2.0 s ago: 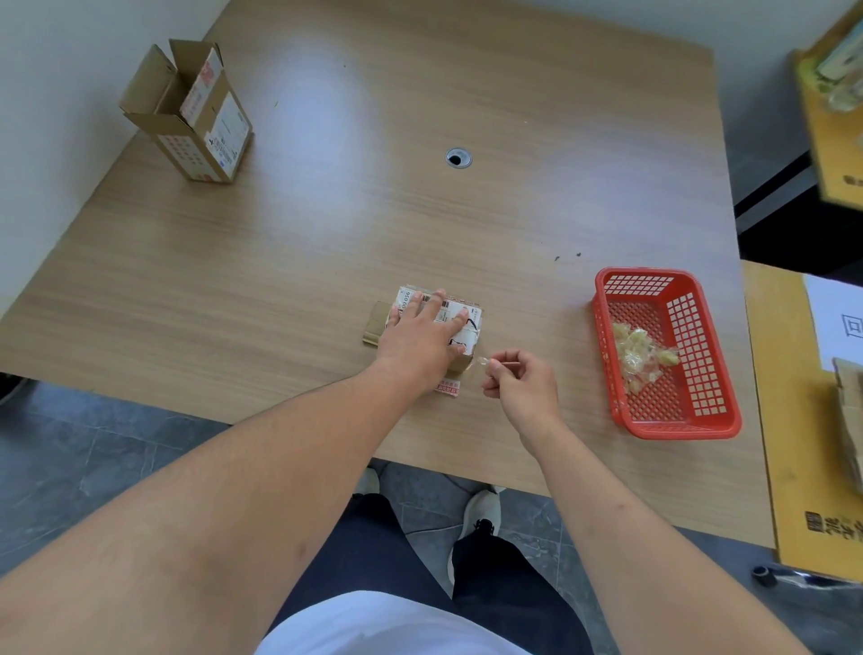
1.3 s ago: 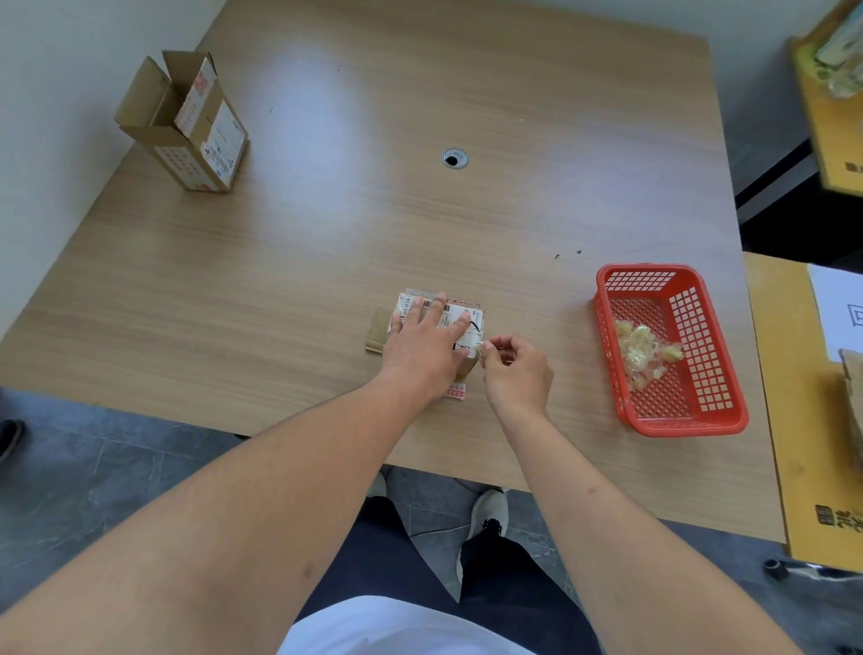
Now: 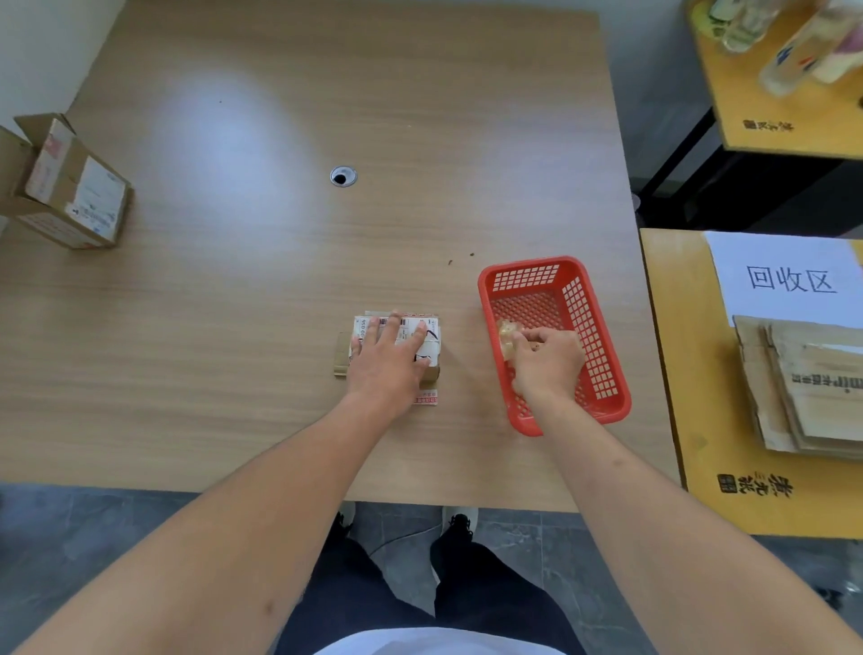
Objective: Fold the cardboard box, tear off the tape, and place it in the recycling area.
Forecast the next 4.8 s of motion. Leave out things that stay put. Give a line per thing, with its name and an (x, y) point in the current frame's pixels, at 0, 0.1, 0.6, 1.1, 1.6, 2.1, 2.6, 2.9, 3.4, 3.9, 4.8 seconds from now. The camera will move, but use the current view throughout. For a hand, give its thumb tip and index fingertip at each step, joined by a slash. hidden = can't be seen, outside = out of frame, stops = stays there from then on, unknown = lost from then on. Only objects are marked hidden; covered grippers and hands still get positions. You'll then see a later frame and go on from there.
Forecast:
small scrap of clear tape: (516, 336) (519, 337) (527, 345) (529, 349) hidden hidden hidden hidden hidden hidden hidden
left hand: (423, 354)/(421, 322) (424, 353)/(421, 320) (425, 353)/(421, 319) (424, 355)/(422, 320) (418, 355)/(423, 323) (386, 368)/(378, 324) (402, 363)/(383, 315) (411, 371)/(385, 315) (417, 374)/(387, 314) (418, 376)/(396, 315) (419, 375)/(398, 318)
right hand: (511, 326)/(512, 338) (519, 331)/(514, 345) (529, 342)/(533, 342) (530, 357)/(528, 350) (500, 366)/(503, 353) (414, 368)/(413, 324) (424, 366)/(431, 350) (429, 376)/(427, 364) (439, 379)/(434, 376) (446, 371)/(440, 374) (430, 363)/(434, 370)

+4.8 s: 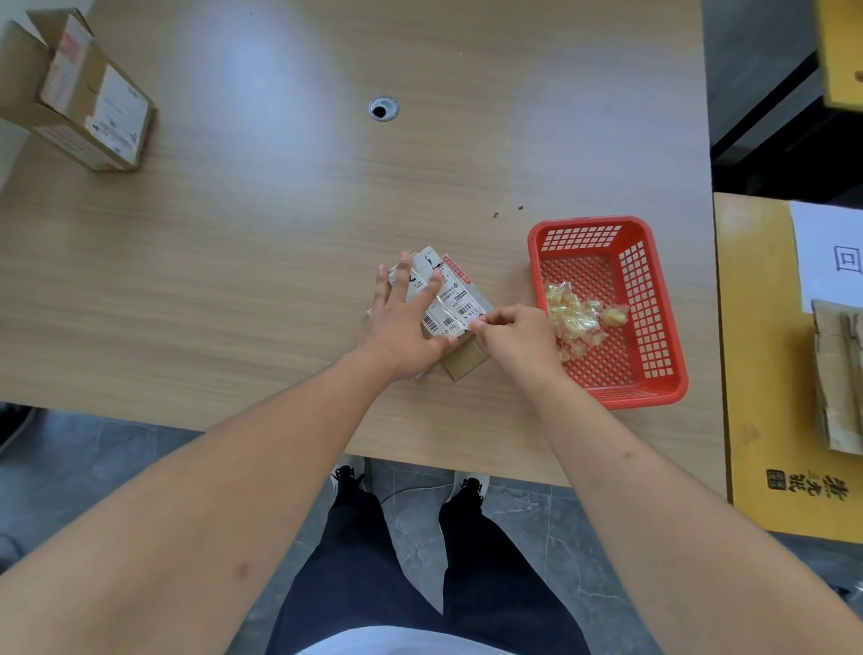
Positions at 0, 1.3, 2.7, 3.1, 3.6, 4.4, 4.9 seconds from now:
left hand: (456, 335)/(437, 270) (415, 331)/(423, 261) (405, 329)/(405, 279) (407, 323)/(403, 273) (411, 315)/(401, 271) stops
right hand: (469, 323)/(473, 330) (439, 354)/(433, 335) (414, 297)/(418, 303) (433, 304)/(424, 301) (422, 313)/(412, 307) (446, 284)/(450, 289) (477, 287)/(478, 288)

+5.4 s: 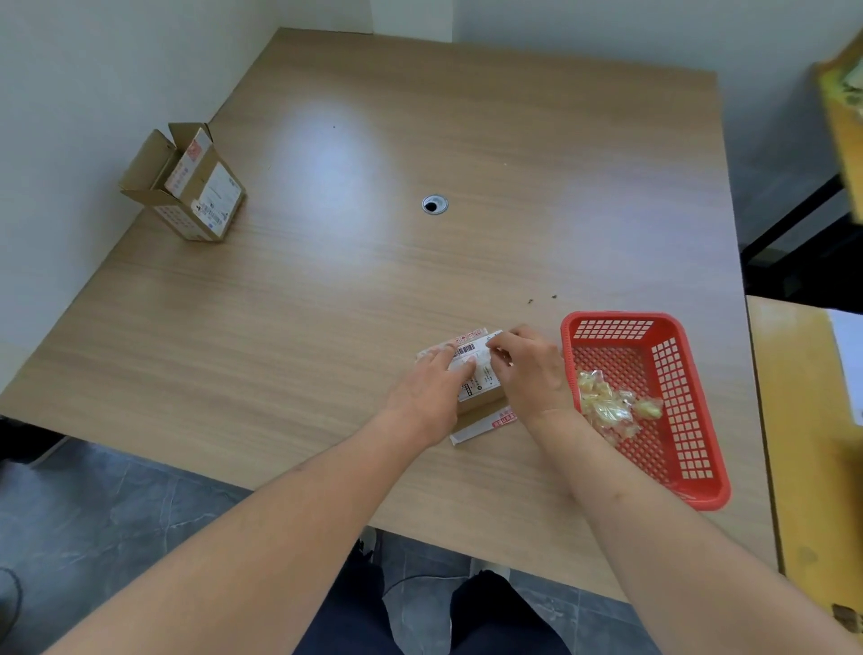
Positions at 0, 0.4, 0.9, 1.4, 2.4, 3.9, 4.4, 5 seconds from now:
tape strip with white label paper: hidden hidden hidden (497, 361) (495, 365) (495, 360) (523, 348) (521, 363)
left hand: (450, 393)/(471, 353) (450, 398)/(467, 359) (449, 395)/(469, 355) (454, 394)/(467, 351) (472, 388)/(471, 357) (470, 383)/(472, 358) (474, 386)/(473, 355) (480, 382)/(499, 346)
right hand: (499, 356)/(493, 351) (470, 362)/(474, 345) (476, 370)/(475, 370) (531, 345)/(529, 347) (495, 357)/(502, 349) (496, 377)/(492, 348) (537, 344)/(538, 340) (518, 365)/(528, 345)

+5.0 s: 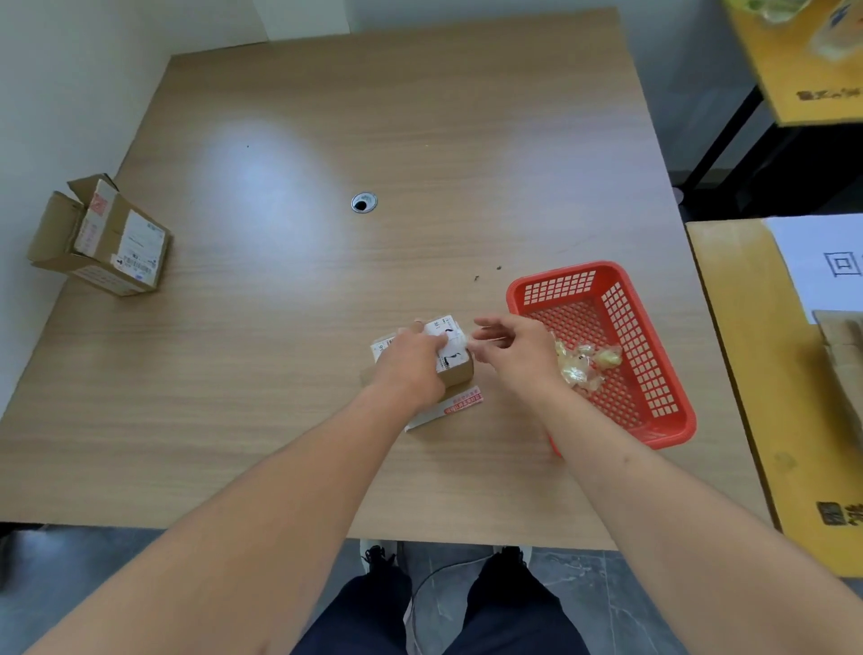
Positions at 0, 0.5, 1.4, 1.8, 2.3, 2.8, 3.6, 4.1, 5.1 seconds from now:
small cardboard box with white label: (431, 365) (424, 360) (423, 360) stops
tape strip with white label paper: (471, 343) (471, 342) (469, 342) (464, 343) (467, 344) (464, 345) (467, 356) (464, 357) (466, 374)
left hand: (433, 372)/(446, 331) (447, 361)/(449, 341) (446, 363)/(447, 342) (441, 363)/(449, 326) (440, 365)/(447, 323) (430, 378)/(448, 324) (456, 382)/(454, 326) stops
right hand: (468, 346)/(474, 324) (478, 347)/(479, 345) (467, 342)/(471, 336) (460, 343)/(461, 333) (462, 346)/(463, 334) (467, 347)/(468, 335) (480, 361)/(470, 346) (458, 365)/(458, 354) (462, 375)/(464, 366)

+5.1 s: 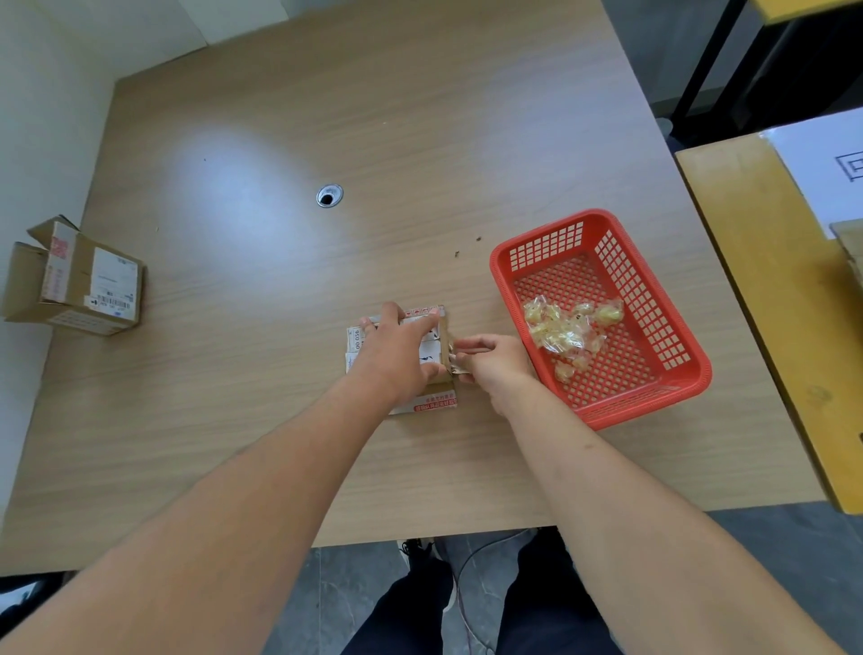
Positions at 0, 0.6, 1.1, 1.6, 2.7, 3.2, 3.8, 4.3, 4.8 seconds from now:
small cardboard box with white label: (402, 355) (367, 363) (389, 366) (431, 371) (437, 369) (425, 368) (425, 357) (391, 347) (365, 363)
tape strip with white label paper: (454, 358) (470, 376) (459, 341) (573, 315) (527, 319) stops
left hand: (442, 366)/(437, 315) (404, 369)/(398, 321) (429, 370)/(423, 321) (478, 380)/(472, 322) (433, 391)/(398, 338) (379, 402)/(378, 391) (399, 404)/(416, 351) (350, 358)/(329, 351) (349, 358)/(320, 313)
right hand: (454, 359)/(454, 349) (492, 374)/(471, 373) (476, 341)/(466, 319) (593, 314)/(584, 310) (477, 332)/(481, 336) (455, 342)/(468, 369) (429, 368)/(424, 314) (423, 286)/(444, 283) (409, 349)/(408, 305)

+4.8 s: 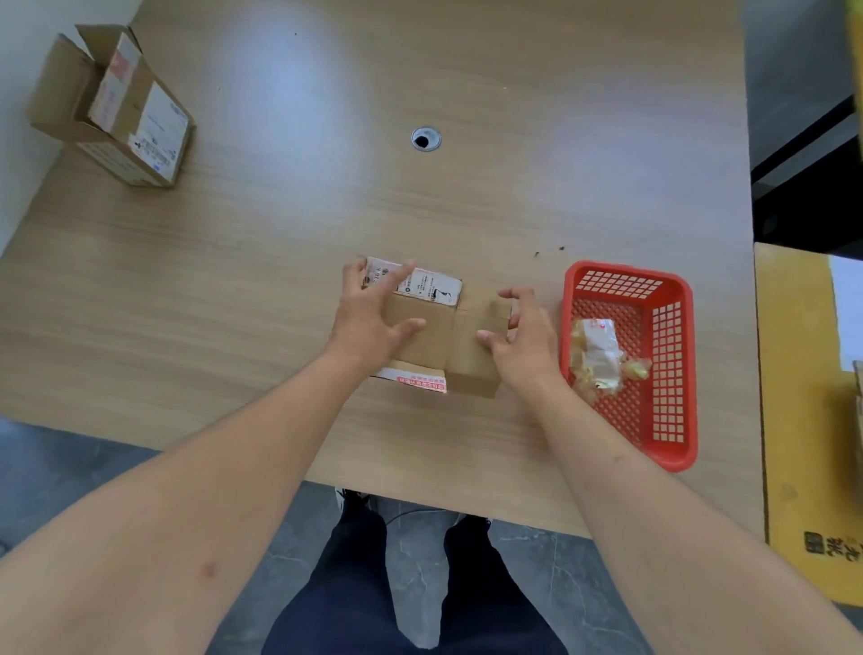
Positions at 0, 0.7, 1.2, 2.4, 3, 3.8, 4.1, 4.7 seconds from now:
small cardboard box with white label: (436, 331) (437, 334) (435, 334) (420, 337) (493, 282) hidden outside outside
left hand: (425, 321)/(411, 266) (429, 348)/(424, 306) (419, 352)/(412, 305) (394, 384)/(378, 308) (383, 298)/(399, 141) unknown
right hand: (479, 333)/(498, 293) (446, 340)/(447, 310) (435, 346)/(459, 307) (463, 361)/(473, 320) (557, 385)/(687, 276) unknown

